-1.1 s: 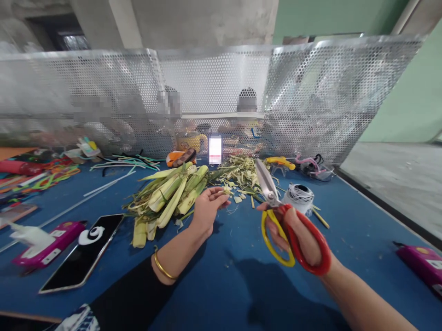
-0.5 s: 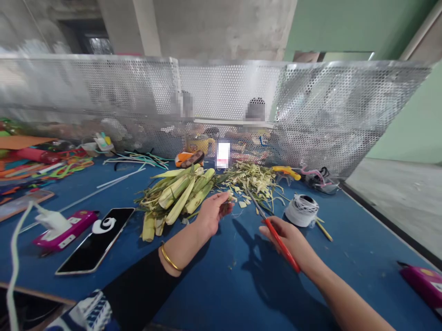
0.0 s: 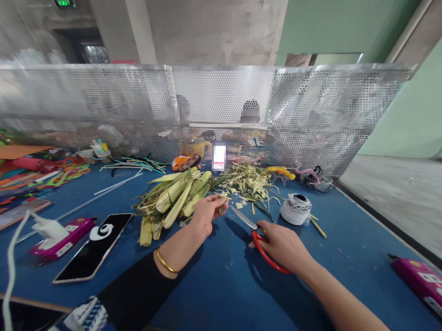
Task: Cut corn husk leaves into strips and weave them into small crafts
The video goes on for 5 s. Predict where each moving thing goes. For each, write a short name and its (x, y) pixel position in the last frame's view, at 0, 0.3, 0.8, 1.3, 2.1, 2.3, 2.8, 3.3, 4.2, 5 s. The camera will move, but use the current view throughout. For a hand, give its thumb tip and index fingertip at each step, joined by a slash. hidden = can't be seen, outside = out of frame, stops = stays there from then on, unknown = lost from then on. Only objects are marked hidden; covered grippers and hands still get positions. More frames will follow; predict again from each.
red and yellow handled scissors: (258, 235) (253, 248) (250, 249) (250, 249) (264, 224) (260, 225) (271, 230) stops
small corn husk scrap: (222, 200) (245, 213) hidden hidden hidden hidden hidden hidden hidden hidden
long tapered corn husk leaf: hidden hidden hidden hidden (188, 189) (183, 197) (230, 195) (236, 209) (234, 206) (241, 199)
left hand: (227, 199)/(224, 197) (247, 206)/(247, 209) (263, 201)/(261, 197) (270, 199)/(273, 196) (205, 207)/(204, 211) (183, 218)/(179, 219) (225, 205)/(223, 208) (241, 218)/(238, 216) (232, 211)/(227, 213) (238, 220)/(245, 220)
right hand: (254, 238)/(257, 231) (246, 261)/(250, 246) (246, 260)/(250, 249) (248, 260)/(250, 250) (265, 226)/(266, 218) (263, 227)/(264, 222) (247, 208)/(241, 209) (236, 217)/(236, 215) (236, 218)/(242, 217) (235, 212)/(241, 220)

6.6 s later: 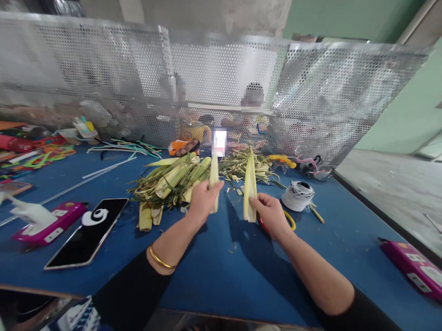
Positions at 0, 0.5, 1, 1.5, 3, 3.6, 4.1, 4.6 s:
long tapered corn husk leaf: (250, 188) (244, 190) (239, 194) (227, 188) (225, 189) (230, 190) (236, 192) (247, 183)
broad pale corn husk leaf: hidden hidden hidden hidden hidden hidden (232, 192) (196, 166)
left hand: (224, 182)/(222, 190) (230, 183)/(225, 189) (246, 206)/(243, 204) (233, 197)/(230, 197) (235, 206)/(237, 203) (242, 198)/(233, 195) (234, 193)/(232, 199) (172, 157)/(174, 157)
right hand: (248, 198)/(253, 208) (247, 200)/(254, 210) (242, 202)/(246, 208) (235, 216)/(235, 210) (240, 208)/(240, 207) (248, 204)/(250, 211) (252, 200)/(251, 206) (263, 189)/(264, 193)

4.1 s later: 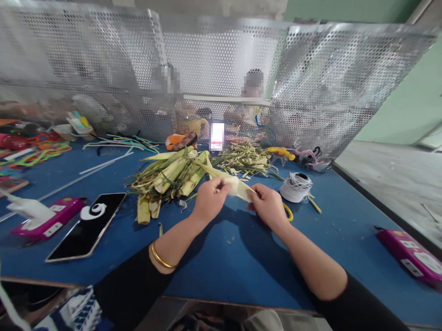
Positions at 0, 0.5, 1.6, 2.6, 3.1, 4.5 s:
red and yellow handled scissors: (285, 210) (285, 210) (285, 210) (285, 210) (285, 210) (259, 189)
long tapered corn husk leaf: (233, 185) (244, 175) (249, 167) (237, 193) (233, 188) hidden
broad pale corn husk leaf: (228, 184) (191, 158) (168, 169) stops
left hand: (231, 185)/(229, 192) (167, 150)/(169, 150) (153, 150)/(147, 135) (232, 190)/(230, 200) (230, 186)/(224, 202) unknown
right hand: (249, 192)/(248, 199) (261, 181)/(261, 185) (270, 175)/(269, 179) (241, 195)/(246, 199) (246, 197)/(248, 200) (249, 201)/(249, 183)

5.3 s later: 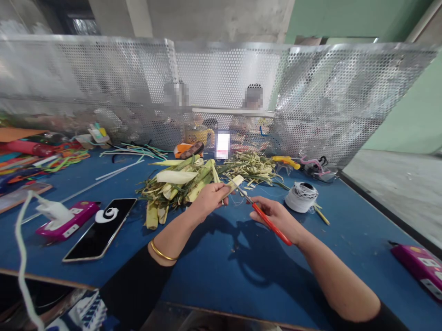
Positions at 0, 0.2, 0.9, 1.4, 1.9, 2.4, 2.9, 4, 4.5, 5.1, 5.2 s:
red and yellow handled scissors: (257, 209) (255, 209) (264, 208) (257, 206) (258, 207) (269, 199) (261, 203) (270, 204) stops
long tapered corn husk leaf: (233, 185) (231, 185) (205, 201) (215, 195) (221, 193) (216, 203) (224, 212) (250, 232) (243, 237) (240, 237) (243, 244)
left hand: (235, 186)/(236, 195) (234, 184)/(235, 195) (210, 175)/(214, 174) (203, 173)/(202, 171) (206, 176)/(210, 178) (219, 187)/(224, 186) (229, 188)/(236, 190) (252, 202)/(248, 206) stops
right hand: (246, 215)/(247, 209) (244, 214)/(247, 216) (257, 209)/(262, 203) (245, 214)/(246, 205) (245, 212)/(247, 206) (267, 205)/(265, 199) (265, 207)/(262, 199) (242, 217)/(246, 219) (239, 216)/(247, 218) (248, 211)/(252, 212) (247, 212)/(251, 214)

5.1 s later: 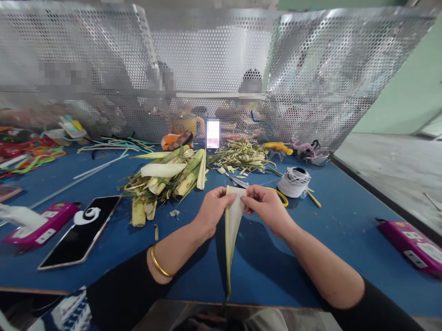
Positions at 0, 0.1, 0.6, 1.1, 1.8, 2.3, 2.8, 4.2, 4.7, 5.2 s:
long tapered corn husk leaf: (232, 228) (235, 235) (243, 235) (240, 237) (240, 235) (234, 232) (231, 231) (219, 202) (240, 232) (236, 236)
left hand: (240, 195)/(236, 198) (242, 194)/(238, 199) (239, 194)/(241, 201) (240, 196)/(242, 203) (239, 193)/(239, 203) (236, 192)/(237, 200) (233, 190)/(234, 203) (215, 174)/(218, 184) (250, 197)/(246, 210) (241, 193)/(240, 202)

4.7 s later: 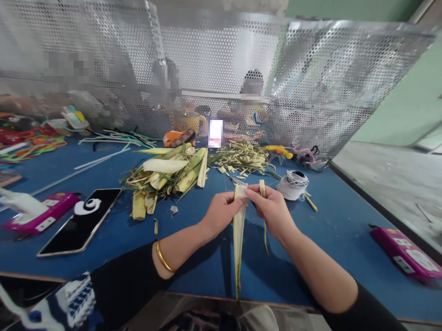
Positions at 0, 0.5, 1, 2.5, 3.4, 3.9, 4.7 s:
long tapered corn husk leaf: (238, 230) (234, 234) (231, 236) (231, 235) (220, 202) (221, 210) (223, 226)
thin corn husk strip: (264, 210) (262, 209) (262, 209) (253, 201) (275, 219) (303, 240) (252, 190)
thin corn husk strip: hidden hidden hidden hidden hidden (295, 227) (248, 181)
left hand: (249, 196)/(245, 208) (242, 192)/(239, 201) (242, 193)/(241, 201) (237, 191)/(233, 202) (213, 172)/(212, 181) unknown
right hand: (245, 189)/(248, 193) (241, 196)/(247, 202) (240, 195)/(245, 197) (239, 201)/(246, 208) unknown

